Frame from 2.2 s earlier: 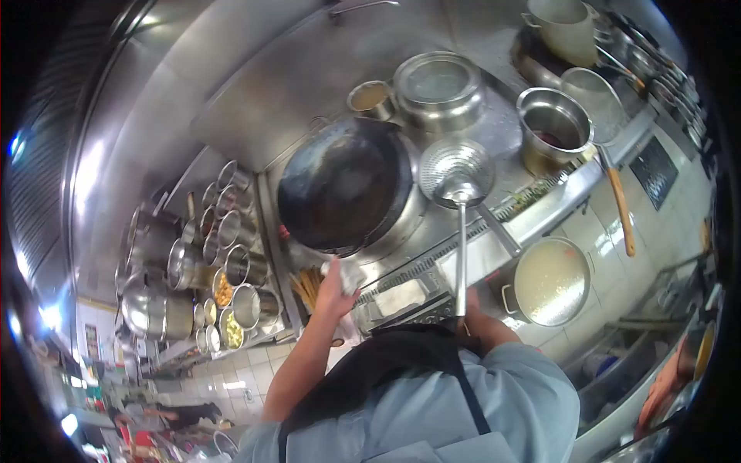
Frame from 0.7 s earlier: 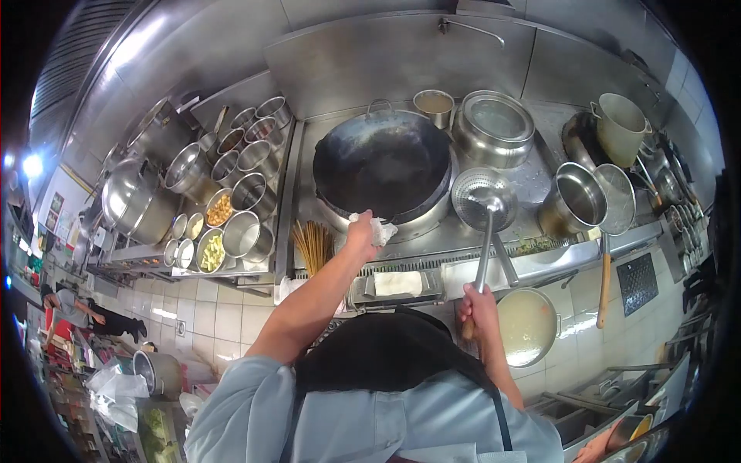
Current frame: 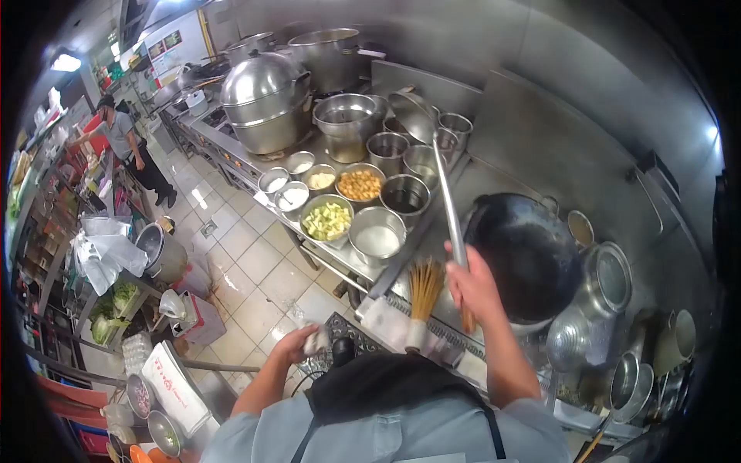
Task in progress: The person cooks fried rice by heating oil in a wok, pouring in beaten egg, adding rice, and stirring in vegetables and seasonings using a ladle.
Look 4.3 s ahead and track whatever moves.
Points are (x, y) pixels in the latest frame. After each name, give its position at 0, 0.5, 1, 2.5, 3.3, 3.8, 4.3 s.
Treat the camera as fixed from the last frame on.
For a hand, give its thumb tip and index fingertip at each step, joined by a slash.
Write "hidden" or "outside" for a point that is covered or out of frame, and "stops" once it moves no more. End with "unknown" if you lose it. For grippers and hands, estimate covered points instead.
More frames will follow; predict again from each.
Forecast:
long steel ladle with wooden grip: (441, 174) (351, 115) (357, 114) (570, 295) (532, 382) stops
left hand: (316, 326)/(323, 330) (275, 361)/(269, 361) (269, 355)/(262, 353) (323, 364)/(314, 359) (398, 356)/(397, 346) (388, 383)/(395, 374) (382, 399)/(390, 391)
right hand: (450, 267)/(447, 252) (346, 118)/(348, 120) (359, 105)/(353, 109) (565, 348)/(563, 335) (488, 417)/(504, 418) outside outside

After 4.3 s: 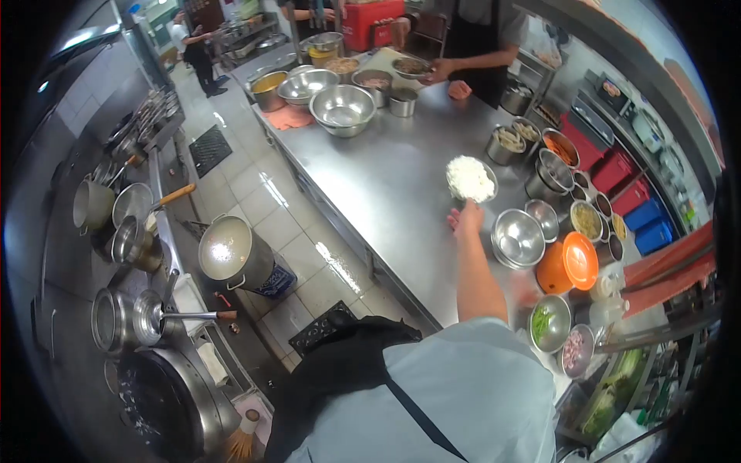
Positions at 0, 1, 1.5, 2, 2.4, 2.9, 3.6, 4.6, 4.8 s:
white cloth: hidden (233, 366) (218, 428) outside outside outside outside outside outside
steel bowl of white rice: (470, 179) (257, 308) (226, 404) outside outside outside outside outside outside
left hand: (296, 377)/(290, 379) (226, 358)/(226, 354) (226, 424)/(218, 417) outside outside outside outside outside outside
right hand: (469, 198)/(469, 202) (273, 280)/(275, 280) (205, 377)/(208, 372) (253, 462)/(256, 460) outside outside outside outside outside

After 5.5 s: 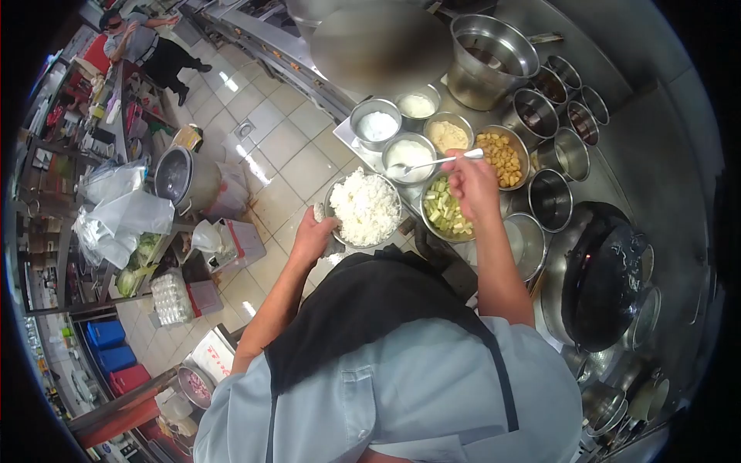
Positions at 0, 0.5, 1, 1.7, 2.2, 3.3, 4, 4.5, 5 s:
long steel ladle with wooden grip: (558, 392) (558, 392) (558, 392) (558, 392) (558, 392) (558, 392) (558, 392) (558, 391) outside
white cloth: (321, 214) (323, 214) (324, 214) (320, 215) (307, 229) (497, 324) (495, 324) (475, 339) hidden
steel bowl of white rice: (364, 208) (367, 211) (368, 212) (364, 211) (354, 228) outside outside stops
small metal spoon: (428, 163) (454, 140) (467, 151) (402, 187) (429, 166) hidden hidden hidden hidden
left hand: (336, 220)/(331, 207) (340, 222)/(334, 209) (340, 222)/(335, 209) (336, 222)/(332, 209) (324, 239)/(320, 220) (498, 334)/(506, 318) (498, 332)/(505, 315) (484, 345)/(491, 327) unknown
right hand: (459, 155)/(448, 154) (473, 145)/(467, 140) (492, 158)/(483, 152) (430, 185)/(420, 180) (437, 193)/(432, 191) outside outside (528, 413)/(522, 407) outside

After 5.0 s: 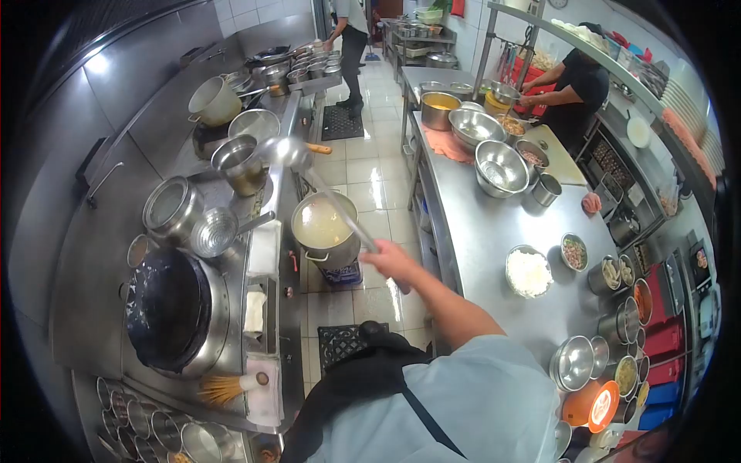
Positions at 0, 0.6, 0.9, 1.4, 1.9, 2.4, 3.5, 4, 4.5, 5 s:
long steel ladle with wooden grip: (328, 194) (450, 104) (447, 101) (447, 101) (451, 101) (453, 103) (213, 233) (185, 289) (184, 293) (171, 284)
white cloth: hidden hidden hidden hidden hidden hidden hidden (331, 454) (244, 404) (242, 406)
right hand: (360, 259)/(366, 257) (449, 109)/(450, 111) (449, 97)/(451, 99) (461, 93)/(460, 95) (467, 96)/(467, 98) (469, 97)/(451, 99) (232, 217)/(208, 236) (205, 304)/(202, 302) (194, 286)/(194, 285) (179, 279)/(183, 274)

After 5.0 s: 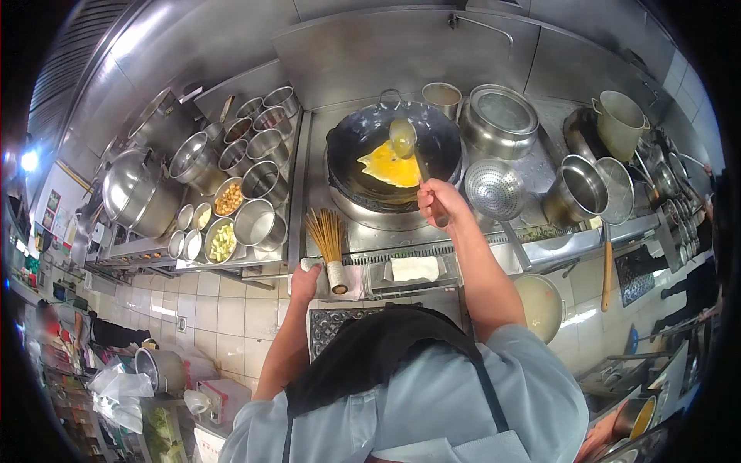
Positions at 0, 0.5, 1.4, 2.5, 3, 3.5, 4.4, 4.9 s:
long steel ladle with wooden grip: (419, 162) (425, 164) (429, 180) (421, 196) (421, 203) (426, 203) (406, 223) (406, 223)
right hand: (423, 183)/(430, 189) (430, 184)/(434, 188) (424, 217)/(427, 216) (431, 244)/(428, 233) (428, 245)/(426, 228) (429, 247)/(428, 232) (445, 292)/(441, 289) (452, 284)/(445, 286)

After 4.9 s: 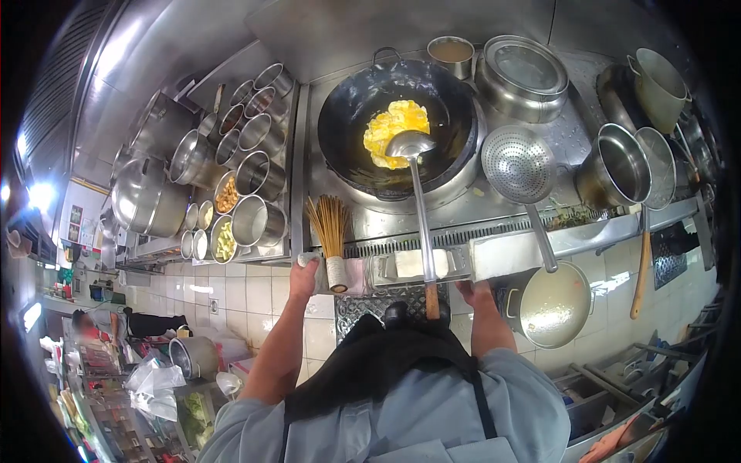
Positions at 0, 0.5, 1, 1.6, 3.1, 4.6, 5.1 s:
long steel ladle with wooden grip: (419, 199) (418, 201) (405, 158) (432, 159) (409, 185) (331, 147) (188, 148)
white cloth: (307, 259) (306, 259) (307, 258) (307, 259) (378, 241) hidden hidden
left hand: (314, 259)/(313, 257) (314, 259)/(312, 257) (315, 259)/(312, 257) (314, 259)/(311, 257) (368, 216)/(383, 222) (330, 361)/(336, 362) (299, 372)/(303, 371)
right hand: (472, 269)/(464, 270) (425, 269)/(425, 272) (428, 213)/(431, 212) (441, 214)/(443, 217) (446, 247)/(449, 247) (351, 246)/(349, 234) (173, 181)/(174, 180)

